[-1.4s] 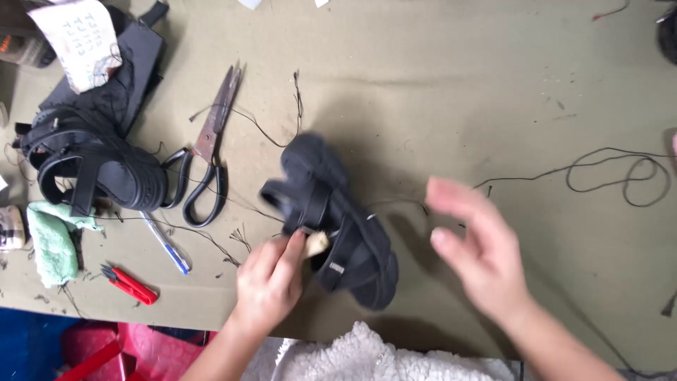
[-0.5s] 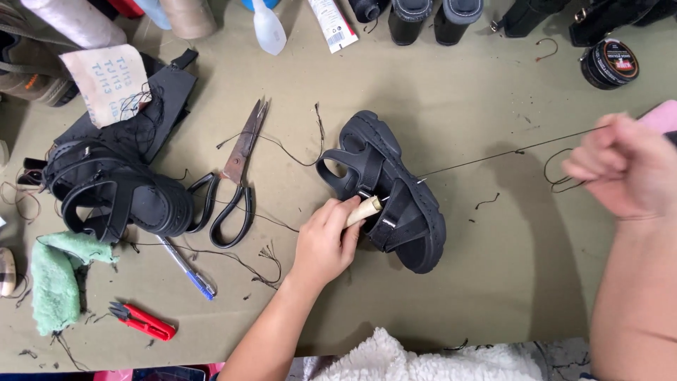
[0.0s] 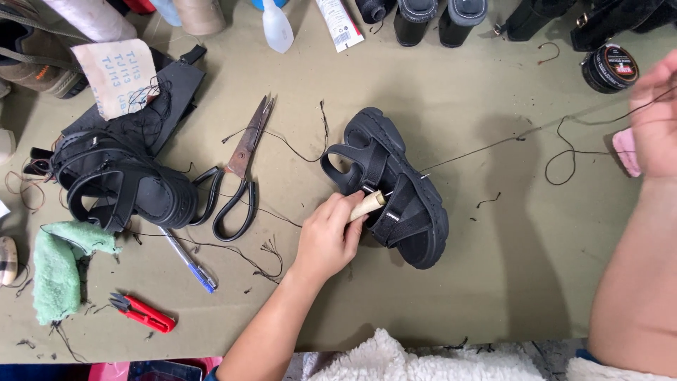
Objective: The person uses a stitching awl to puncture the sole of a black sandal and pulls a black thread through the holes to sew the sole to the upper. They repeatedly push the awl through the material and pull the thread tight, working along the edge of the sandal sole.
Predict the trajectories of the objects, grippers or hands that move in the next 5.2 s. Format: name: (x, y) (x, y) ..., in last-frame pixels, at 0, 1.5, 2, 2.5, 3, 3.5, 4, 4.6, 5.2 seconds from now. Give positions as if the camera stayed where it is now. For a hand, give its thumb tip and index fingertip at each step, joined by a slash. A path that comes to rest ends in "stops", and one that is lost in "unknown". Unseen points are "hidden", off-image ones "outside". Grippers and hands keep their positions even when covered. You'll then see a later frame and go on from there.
black sandal: (391, 188) (393, 180) (408, 158) (407, 164) (408, 164) (409, 159) (406, 161) (401, 165) (400, 169)
wooden-handled stitching awl: (371, 202) (371, 195) (395, 184) (404, 186) (408, 186) (411, 181) (407, 184) (406, 190) (403, 194)
long black thread: (529, 132) (533, 156) (553, 163) stops
left hand: (362, 214)/(361, 198) (365, 212)/(360, 196) (396, 206)/(384, 189) (406, 210)/(391, 201) (421, 200)/(408, 215) (417, 185)/(412, 207) (419, 201)/(396, 207) (414, 208)/(394, 213) (409, 216)/(392, 220)
right hand: outside/(675, 61) (445, 174)/(443, 169) (457, 197)/(441, 140) (445, 166)/(443, 143) (447, 161)/(443, 143) (445, 153)/(445, 136) (441, 154)/(442, 138) (445, 158)/(438, 138) (443, 162)/(436, 141)

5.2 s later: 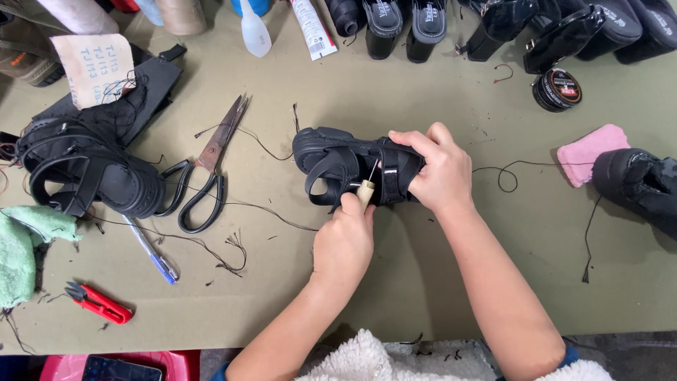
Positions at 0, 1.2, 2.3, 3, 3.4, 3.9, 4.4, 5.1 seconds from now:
black sandal: (362, 166) (360, 167) (355, 169) (356, 174) (357, 174) (358, 174) (377, 155) (379, 153)
wooden-handled stitching awl: (365, 190) (367, 193) (359, 195) (362, 203) (360, 207) (358, 212) (356, 223) (357, 213)
left hand: (370, 212)/(353, 215) (375, 214)/(361, 221) (368, 215)/(352, 219) (362, 212)/(365, 227) (366, 219)/(357, 226) (366, 225)/(364, 237) (362, 237)/(358, 251) (364, 227)/(357, 240)
right hand: (401, 162)/(394, 141) (400, 162)/(394, 142) (398, 167)/(385, 141) (393, 172)/(388, 144) (389, 171)/(389, 143) (388, 172)/(407, 131) (394, 160)/(408, 133) (401, 160)/(412, 128)

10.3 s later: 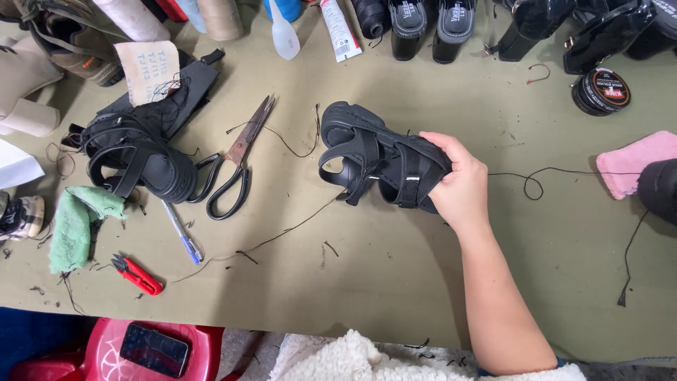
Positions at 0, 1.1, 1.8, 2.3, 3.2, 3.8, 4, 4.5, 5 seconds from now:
black sandal: (386, 157) (353, 192) (354, 189) (356, 188) (353, 186) (359, 191) stops
wooden-handled stitching awl: hidden (266, 135) (270, 142) (268, 139) (268, 143) (278, 144) (279, 142) (275, 145) (275, 157)
long black thread: hidden (413, 179) (402, 174) (437, 177) (401, 161) (397, 160) (402, 158) (420, 160) (411, 129)
right hand: (410, 167)/(421, 135) (398, 182)/(397, 188) (400, 171)/(388, 183) (453, 172)/(453, 180) (384, 166)/(383, 178) (391, 152)/(390, 180) (400, 149)/(401, 179) (423, 152)/(423, 180) (406, 133)/(390, 144)

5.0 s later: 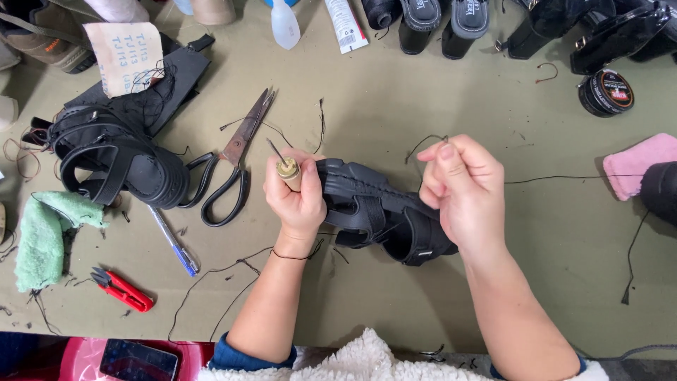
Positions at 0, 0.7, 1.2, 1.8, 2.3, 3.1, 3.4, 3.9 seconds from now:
black sandal: (381, 210) (386, 213) (382, 210) (383, 210) (382, 210) (396, 213) stops
wooden-handled stitching awl: (288, 169) (287, 171) (285, 165) (288, 164) (291, 163) (320, 174) (310, 170) (304, 171)
long black thread: (434, 138) (445, 149) (409, 178) (414, 180) (409, 192) (437, 163) (455, 142) (465, 133)
left hand: (311, 160)/(311, 172) (308, 160)/(310, 171) (308, 158)/(308, 175) (310, 156)/(309, 175) (314, 153)/(313, 172) (339, 166)/(343, 169) (330, 164)/(334, 167) (324, 164)/(332, 170)
right hand: (440, 146)/(420, 157) (451, 170)/(431, 155) (419, 197)/(410, 201) (419, 204)/(430, 188) (416, 195)/(411, 203) (456, 169)/(453, 171) (477, 154)/(472, 152) (512, 128)/(511, 134)

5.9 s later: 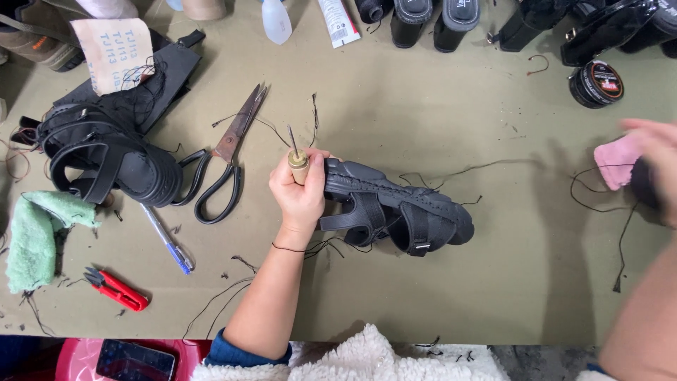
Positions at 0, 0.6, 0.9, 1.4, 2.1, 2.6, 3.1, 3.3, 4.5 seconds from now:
wooden-handled stitching awl: (297, 161) (300, 158) (300, 158) (306, 161) (307, 162) (308, 163) (308, 162) (307, 161) (298, 144)
long black thread: (506, 162) (417, 177) (432, 166) (435, 167) (447, 166) (453, 179) (452, 177) (434, 171) (434, 171)
left hand: (319, 154)/(327, 160) (318, 152)/(324, 158) (318, 152)/(325, 159) (323, 153)/(329, 160) (324, 155)/(330, 164) (324, 155)/(330, 164) (326, 155)/(330, 162) (325, 155)/(330, 162) (313, 147)/(316, 141)
right hand: (608, 139)/(604, 122) (427, 188)/(431, 193) (436, 186)/(445, 195) (437, 179)/(443, 190) (439, 181)/(455, 187) (448, 195)/(452, 195) (459, 187)/(434, 186) (479, 187)/(448, 184) (412, 222)/(416, 174)

